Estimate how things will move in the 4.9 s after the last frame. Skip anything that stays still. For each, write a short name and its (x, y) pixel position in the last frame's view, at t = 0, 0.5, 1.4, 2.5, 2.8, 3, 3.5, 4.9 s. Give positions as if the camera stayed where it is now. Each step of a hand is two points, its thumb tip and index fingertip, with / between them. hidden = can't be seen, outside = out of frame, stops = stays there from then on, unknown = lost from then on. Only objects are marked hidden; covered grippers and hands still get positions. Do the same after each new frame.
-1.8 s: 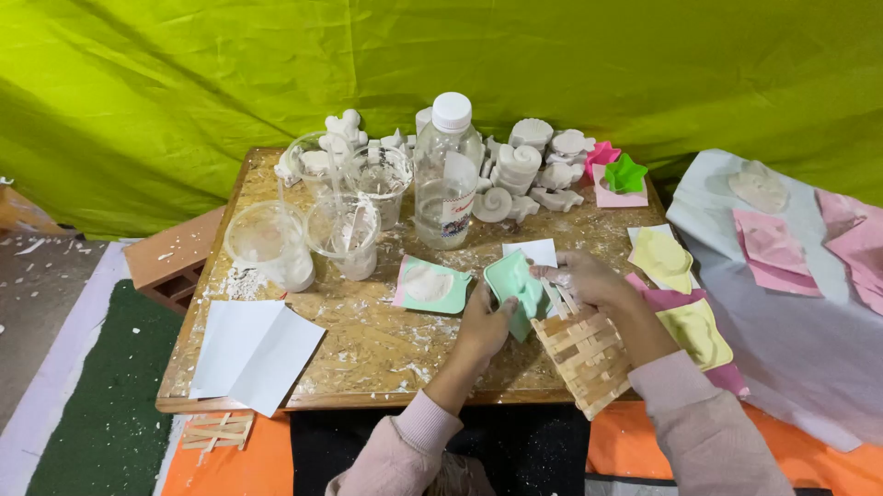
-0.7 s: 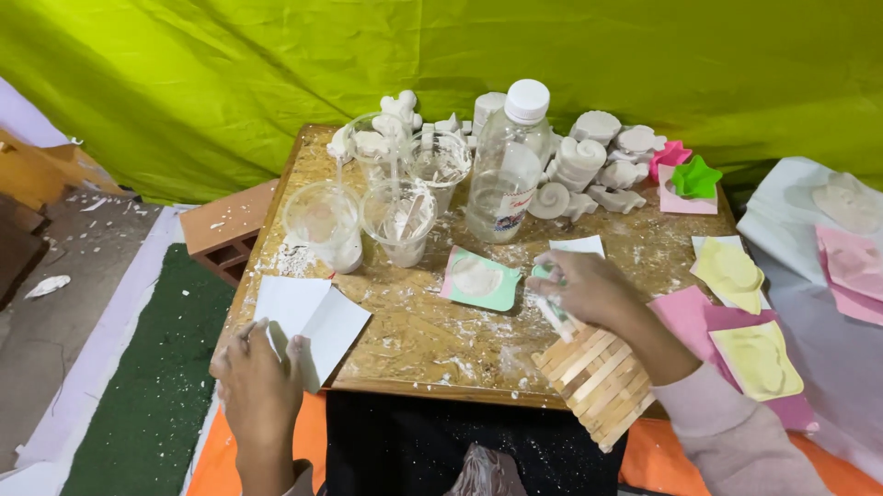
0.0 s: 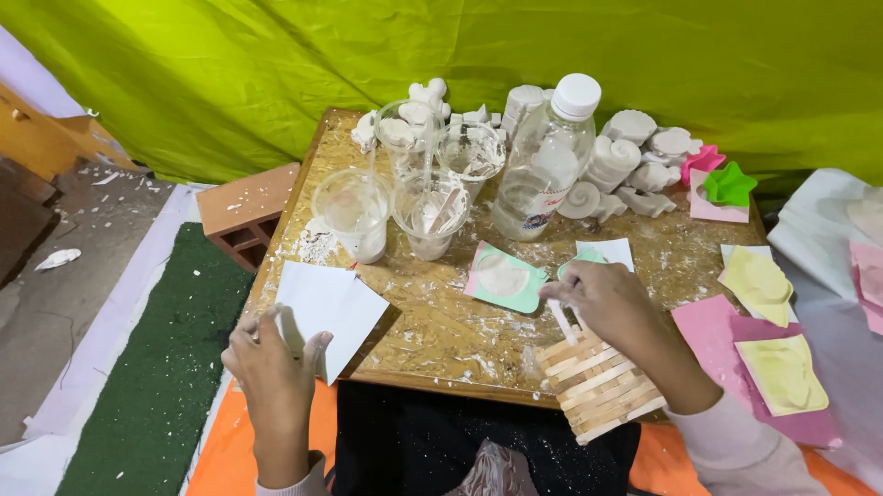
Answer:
woven wooden stick fan: (600, 383) (644, 212) (537, 378) (585, 319) (609, 270) (556, 364) (549, 399) (596, 313)
white paper sheet: (345, 321) (339, 319) (348, 334) (354, 330) (357, 333) (358, 330) (365, 321) (420, 316)
left hand: (327, 336)/(278, 309) (310, 330)/(271, 331) (339, 333)/(310, 315) (358, 346)/(334, 301) (358, 345)/(336, 311) (360, 344)/(337, 314) (352, 298)/(339, 293) (412, 303)/(406, 290)
right hand: (538, 290)/(569, 307) (696, 246)/(704, 238) (626, 334)/(641, 279) (673, 326)/(701, 289) (681, 293)/(723, 284) (650, 345)/(681, 299) (648, 350)/(668, 302) (667, 350)/(624, 318)

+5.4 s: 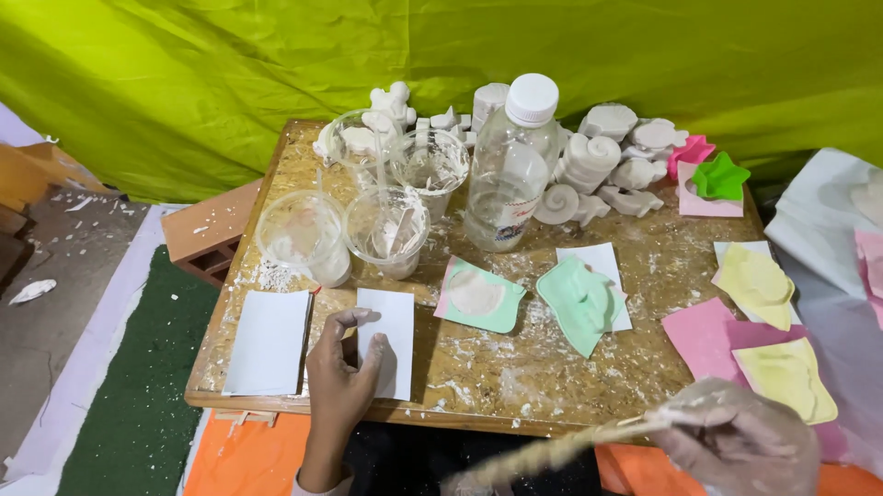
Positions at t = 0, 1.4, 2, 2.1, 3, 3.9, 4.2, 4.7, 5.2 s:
woven wooden stick fan: (524, 462) (510, 471) outside (596, 355) (621, 298) (582, 364) (582, 368) (536, 495) (637, 287)
right hand: (659, 428)/(663, 415) (663, 476)/(681, 459) (659, 483)/(668, 457) (682, 386)/(703, 405) (693, 364)/(722, 388) (688, 382)/(700, 385) (691, 387)/(713, 392) (669, 482)/(678, 457) (687, 363)/(713, 369)

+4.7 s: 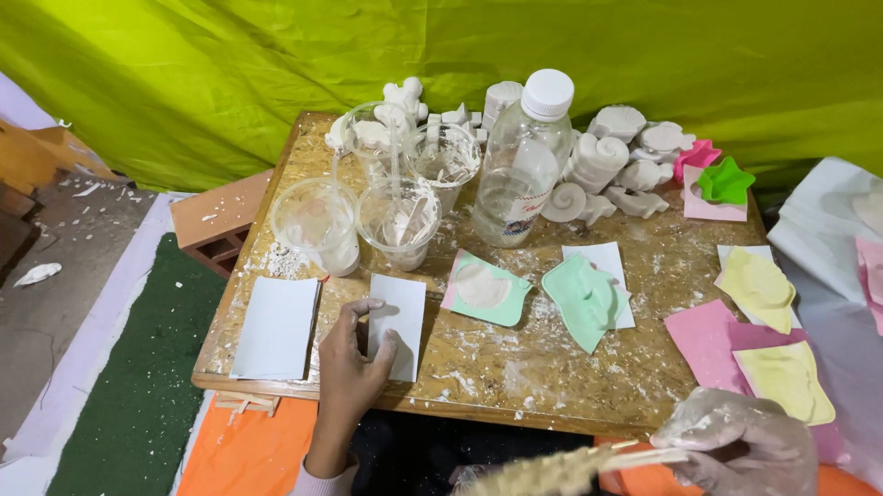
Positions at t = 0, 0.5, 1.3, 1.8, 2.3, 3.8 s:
woven wooden stick fan: (541, 474) (643, 277) (570, 370) (538, 406) (637, 279) (599, 293)
right hand: (672, 463)/(681, 438) (690, 351)/(716, 357) (661, 376)/(682, 375) (650, 435)/(675, 426) (681, 348)/(703, 361) (682, 355)/(711, 360)

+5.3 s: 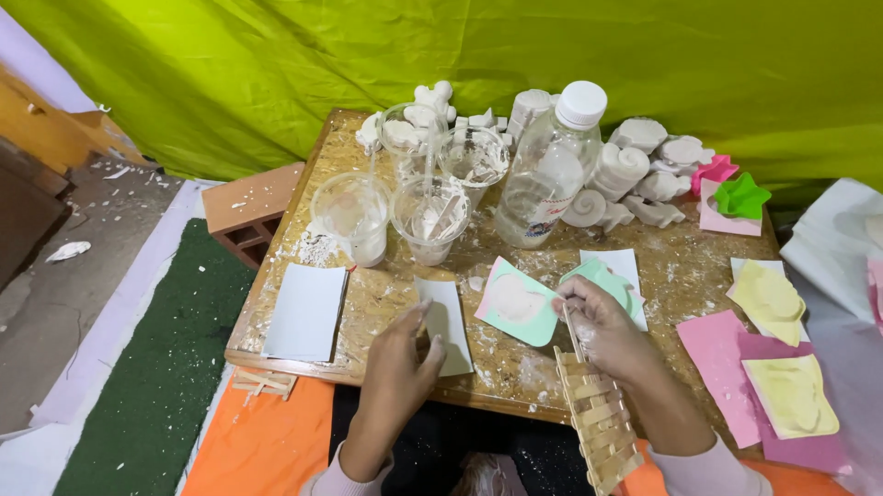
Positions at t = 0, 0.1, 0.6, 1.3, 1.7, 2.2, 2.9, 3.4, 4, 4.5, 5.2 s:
woven wooden stick fan: (597, 419) (596, 425) (562, 449) (579, 472) (709, 480) (650, 459) (671, 471) (723, 373) (704, 301) (642, 333) (657, 342)
mint green snail mold: (520, 303) (528, 305) (529, 314) (509, 322) (511, 303) (523, 294) (522, 295) (526, 295) (520, 294) (515, 294) (523, 295)
white paper sheet: (444, 325) (462, 330) (511, 330) (514, 279) (536, 276) (542, 281) stops
left hand: (438, 337)/(430, 302) (456, 344)/(449, 299) (513, 338)/(457, 274) (507, 314)/(499, 286) (514, 293)/(511, 270) (516, 287)/(515, 269) (523, 326)/(506, 273) (518, 317)/(529, 279) (528, 357)/(524, 300) (499, 353)/(504, 316) (534, 335)/(517, 282)
right hand: (567, 317)/(554, 309) (570, 318)/(561, 317) (546, 331)/(548, 328) (543, 354)/(536, 338) (719, 360)/(698, 361) (741, 389)/(710, 394) (747, 429)/(732, 430) (817, 400)/(880, 400) (735, 374)/(756, 373) (731, 388)/(749, 403) (735, 418)/(754, 428)

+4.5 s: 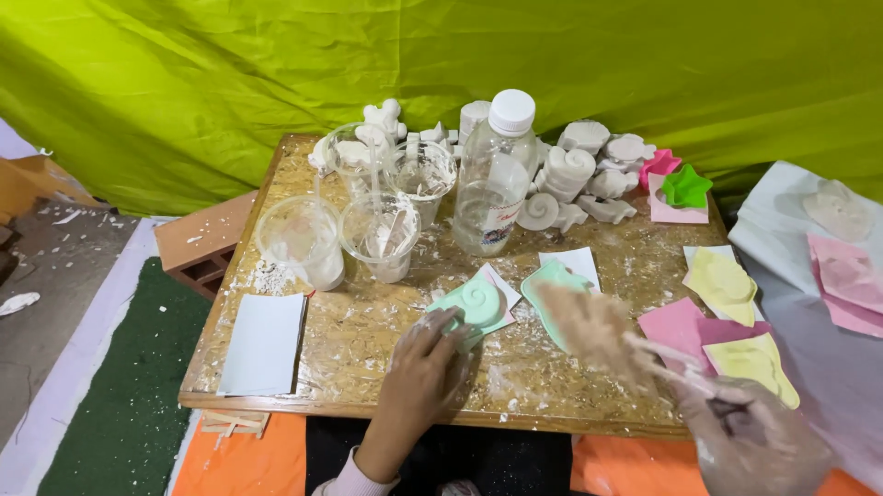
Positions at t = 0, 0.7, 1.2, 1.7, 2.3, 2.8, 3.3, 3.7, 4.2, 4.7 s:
woven wooden stick fan: (596, 332) (613, 339) (653, 325) (664, 270) (641, 271) stops
left hand: (464, 366)/(465, 328) (495, 345)/(474, 293) (498, 341)/(464, 273) (498, 341)/(476, 276) (492, 336)/(462, 277) (468, 332)/(459, 295) stops
right hand: (684, 378)/(701, 391) (692, 407)/(711, 416) (706, 390)/(732, 398) (699, 317)/(714, 321) (578, 315)/(567, 290) (502, 311)/(488, 300) (497, 307)/(486, 302) (494, 306)/(487, 294) (493, 301)/(489, 290) (499, 299)/(493, 292)

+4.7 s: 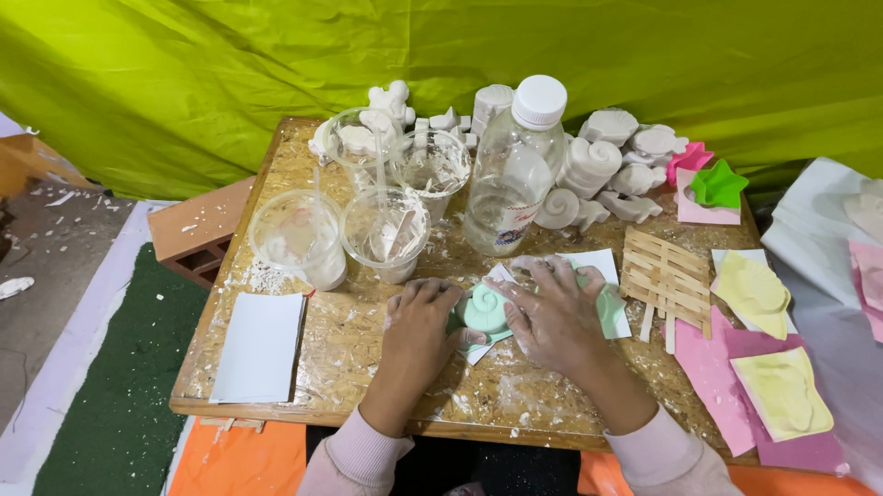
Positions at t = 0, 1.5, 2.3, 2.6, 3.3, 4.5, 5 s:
left hand: (472, 339)/(467, 302) (469, 338)/(468, 299) (470, 338)/(467, 299) (472, 337)/(467, 299) (475, 339)/(468, 299) (464, 354)/(445, 293) (457, 356)/(455, 292)
right hand: (512, 304)/(506, 295) (518, 301)/(516, 293) (516, 301)/(507, 288) (511, 303)/(502, 297) (485, 318)/(485, 291) (502, 340)/(501, 273) (508, 338)/(497, 279)

